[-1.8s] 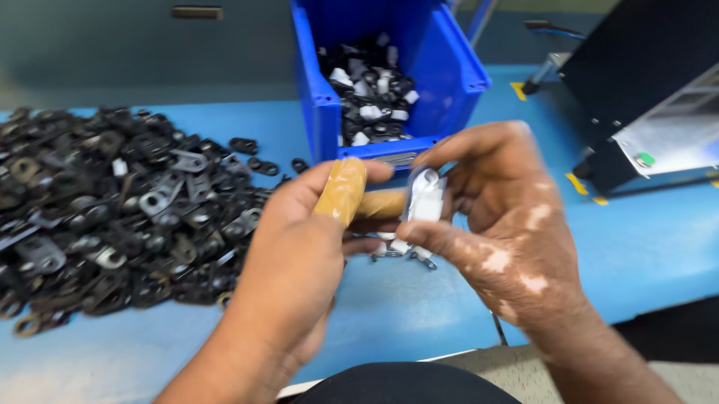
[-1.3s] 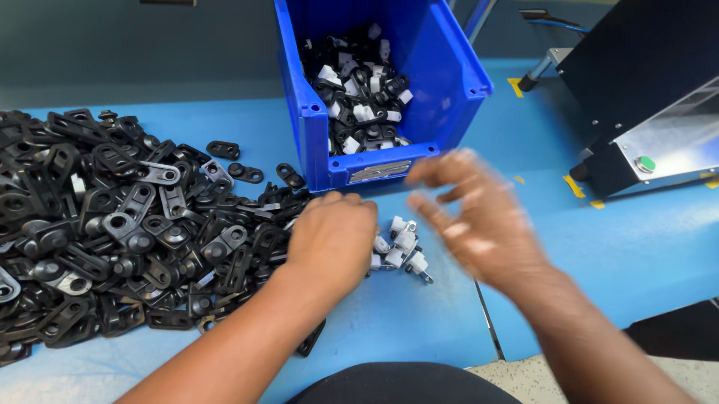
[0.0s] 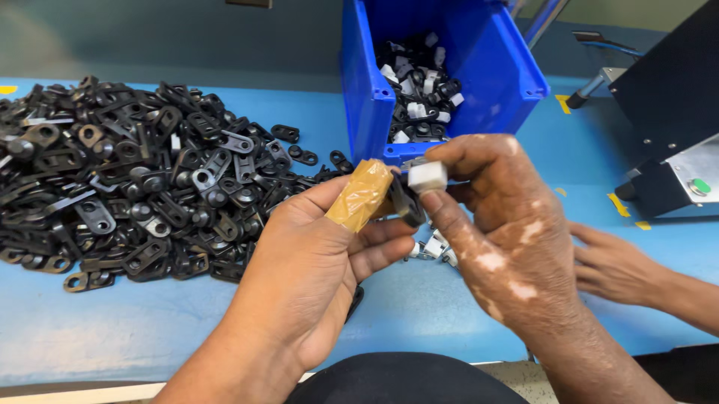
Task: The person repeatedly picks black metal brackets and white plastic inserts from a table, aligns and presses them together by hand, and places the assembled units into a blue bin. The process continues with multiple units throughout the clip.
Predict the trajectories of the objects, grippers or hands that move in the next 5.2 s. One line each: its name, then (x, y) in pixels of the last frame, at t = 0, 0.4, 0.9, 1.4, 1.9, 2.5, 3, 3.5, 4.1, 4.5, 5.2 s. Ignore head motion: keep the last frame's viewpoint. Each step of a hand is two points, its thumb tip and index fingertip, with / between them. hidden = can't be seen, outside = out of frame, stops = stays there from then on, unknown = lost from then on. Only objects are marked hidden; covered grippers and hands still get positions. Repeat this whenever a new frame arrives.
black oval bracket: (404, 200) (364, 189) (358, 189) (383, 225) (372, 193) (400, 218) (478, 171) (620, 157) (620, 174) (579, 205) (523, 222)
white plastic insert with metal tab: (427, 177) (392, 192) (383, 177) (398, 185) (400, 175) (434, 204) (503, 180) (696, 161) (647, 190) (594, 222) (513, 238)
left hand: (377, 185)/(400, 185) (342, 184)/(372, 189) (361, 216)/(366, 159) (356, 203)/(379, 181) (372, 216)/(370, 137) (378, 219)/(375, 177) (447, 196)/(439, 163) (574, 163)/(554, 133) (609, 166)/(588, 135) (588, 174)/(568, 142) (469, 235)/(478, 185)
right hand: (420, 201)/(438, 160) (402, 210)/(399, 170) (377, 192)/(379, 167) (402, 209)/(397, 167) (402, 214)/(414, 159) (417, 243)/(472, 191) (474, 205)/(536, 165) (666, 173)/(653, 151) (640, 212)/(646, 169) (569, 252)/(634, 189) (490, 267)/(574, 186)

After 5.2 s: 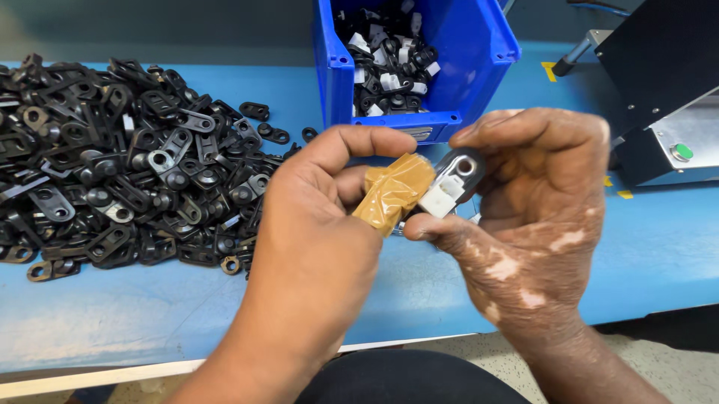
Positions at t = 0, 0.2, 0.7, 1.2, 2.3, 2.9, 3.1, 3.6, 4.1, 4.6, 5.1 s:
black oval bracket: (456, 180) (436, 167) (446, 183) (464, 24) hidden hidden hidden hidden hidden hidden hidden
white plastic insert with metal tab: (442, 196) (443, 181) (447, 194) (459, 48) hidden hidden hidden hidden hidden hidden hidden
black oval bracket: hidden hidden hidden hidden (349, 170) (331, 208) (348, 206) (371, 191) (377, 177) (389, 188) (398, 170)
white plastic insert with metal tab: hidden hidden hidden (420, 182) (394, 200) (393, 178) (370, 179) (380, 164) (398, 166) (424, 162) (451, 149)
small bunch of white plastic inserts: (490, 215) (490, 215) (490, 215) (490, 215) (421, 209) (389, 223) stops
left hand: (405, 198)/(414, 143) (388, 186)/(399, 143) (414, 195)/(419, 173) (349, 174)/(339, 162) (325, 191)/(347, 159) (306, 207)/(322, 186) (319, 198)/(343, 182) (351, 198)/(361, 157) (351, 198)/(356, 165) (375, 183)/(374, 155) (355, 191)/(358, 168)
right hand: (413, 228)/(508, 136) (417, 218)/(496, 139) (426, 223)/(476, 145) (485, 115)/(505, 58) (408, 206)/(414, 195) (381, 190)/(391, 172) (376, 192)/(374, 163) (381, 176)/(382, 149) (376, 200)/(410, 144) (396, 182)/(441, 139) (403, 173)/(457, 138)

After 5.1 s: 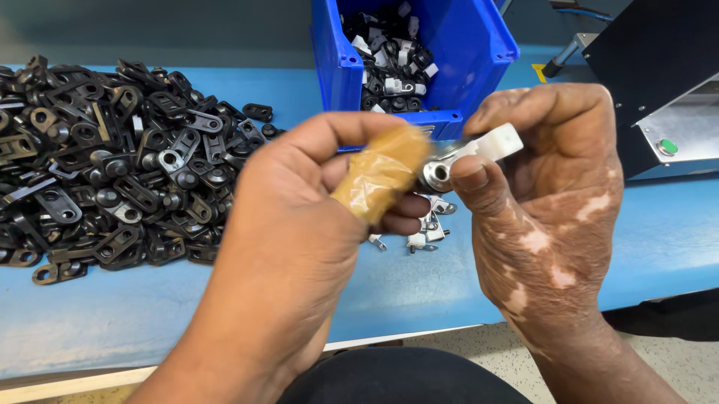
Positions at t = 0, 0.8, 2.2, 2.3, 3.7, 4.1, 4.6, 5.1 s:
black oval bracket: (447, 165) (394, 184) (428, 31) hidden hidden hidden hidden hidden
white plastic insert with metal tab: (494, 145) (415, 182) (413, 26) (405, 34) hidden hidden hidden hidden
black oval bracket: hidden hidden hidden hidden (342, 222) (376, 220) (403, 225) (399, 193)
white plastic insert with metal tab: hidden (416, 239) (416, 239) (416, 239) (406, 244) (405, 205) (429, 232) (427, 205)
left hand: (402, 186)/(401, 165) (401, 136)/(388, 97) (265, 199)/(254, 171) (250, 202)/(252, 173) (315, 207)/(325, 196) (346, 205)/(366, 195) (378, 195)/(402, 204) (365, 216)/(379, 147)
right hand: (463, 165)/(505, 134) (407, 203)/(426, 159) (523, 123)/(540, 87) (493, 165)/(498, 141) (406, 254)/(411, 240) (408, 215)/(411, 184) (421, 215)/(420, 180) (421, 209)/(439, 160)

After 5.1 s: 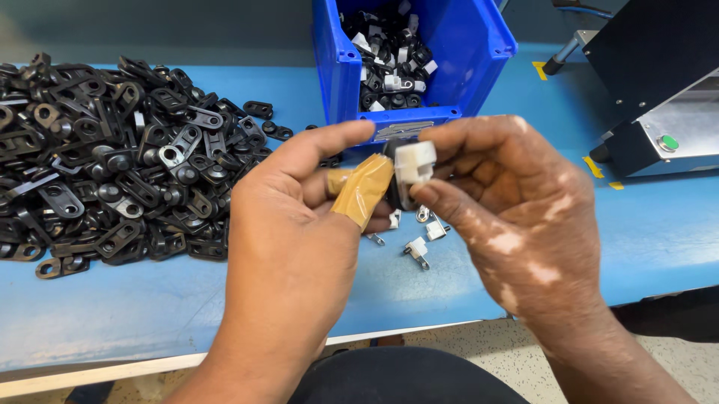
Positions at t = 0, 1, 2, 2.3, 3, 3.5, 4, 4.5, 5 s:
black oval bracket: (395, 175) (451, 171) (481, 111) (436, 160) (462, 153) (447, 167) (434, 65) hidden hidden
white plastic insert with metal tab: (415, 163) (499, 141) (549, 110) (466, 156) (452, 174) (452, 182) (427, 54) hidden hidden
white plastic insert with metal tab: (371, 226) (371, 226) (371, 226) (371, 226) (371, 226) (371, 226) (371, 226) (374, 228) (383, 235)
left hand: (362, 199)/(376, 131) (416, 165)/(418, 146) (458, 115)/(448, 76) (466, 100)/(453, 71) (434, 162)/(429, 124) (404, 199)/(410, 156) (355, 208)/(364, 178) (333, 195)/(347, 181) (328, 160)/(343, 146)
right hand: (417, 189)/(434, 141) (478, 161)/(517, 122) (494, 114)/(516, 106) (441, 171)/(473, 131) (415, 207)/(474, 159) (414, 201)/(458, 173) (424, 176)/(435, 160) (379, 251)/(380, 237) (395, 250)/(386, 215)

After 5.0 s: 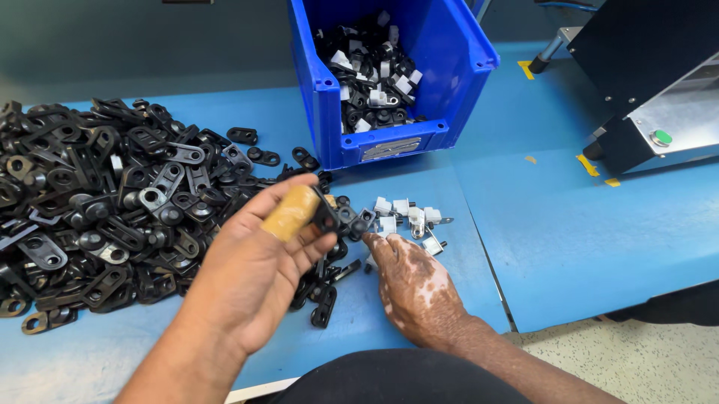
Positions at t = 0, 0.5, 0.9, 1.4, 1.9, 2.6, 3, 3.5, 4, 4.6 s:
black oval bracket: (322, 211) (374, 220) (369, 198) (397, 197) (391, 227) (419, 185) (412, 155) (414, 154) (433, 170) (400, 40)
white plastic insert with metal tab: (372, 258) (387, 199) (407, 201) (409, 188) (402, 197) (451, 162) (470, 163) (410, 199) (430, 198) (384, 36)
left hand: (304, 192)/(320, 176) (350, 222)/(365, 194) (346, 199)/(377, 210) (376, 237)/(393, 170) (380, 202)/(373, 150) (387, 188)/(375, 156) (379, 178)/(360, 136) (374, 179)/(369, 135) (379, 194)/(388, 145) (345, 225)/(347, 215)
right hand: (386, 272)/(374, 237) (397, 205)/(379, 182) (408, 217)/(411, 177) (407, 199)/(401, 176) (394, 236)/(424, 182) (418, 192)/(456, 143) (416, 169)/(438, 152) (373, 230)/(429, 169) (383, 231)/(448, 184) (444, 158)/(451, 138)

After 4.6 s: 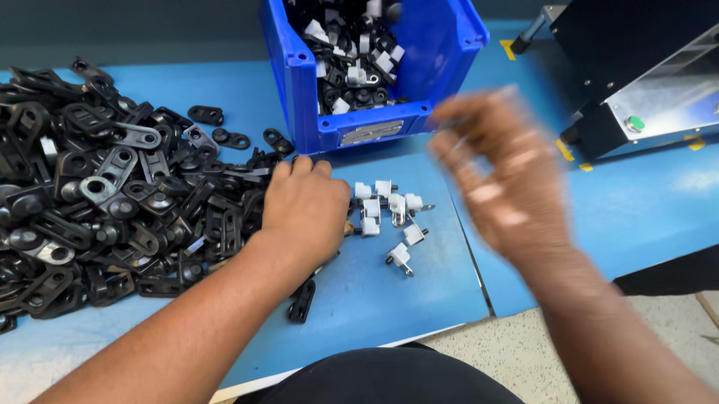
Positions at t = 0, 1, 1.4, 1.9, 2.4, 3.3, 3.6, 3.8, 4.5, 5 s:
black oval bracket: hidden (346, 201) (345, 191) (346, 192) (364, 157) (399, 171) (415, 164) (459, 142) (432, 126) (442, 145)
white plastic insert with metal tab: (371, 226) (392, 174) (395, 188) (383, 191) (390, 145) (440, 139) (473, 142) (517, 145) (468, 154) (438, 185)
left hand: (326, 218)/(328, 208) (317, 192)/(345, 191) (325, 171)/(369, 183) (331, 183)/(372, 196) (377, 189)/(360, 123) (374, 144)/(367, 117) (385, 146)/(368, 110) (426, 148)/(393, 91) (413, 143)/(391, 105) (407, 151)/(395, 124)
right hand: (437, 149)/(444, 127) (385, 202)/(392, 161) (408, 209)/(404, 168) (400, 204)/(390, 173) (392, 156)/(387, 134) (419, 167)/(467, 123) (434, 166)/(481, 127) (455, 153)/(482, 123) (436, 175)/(461, 134) (411, 209)/(485, 133)

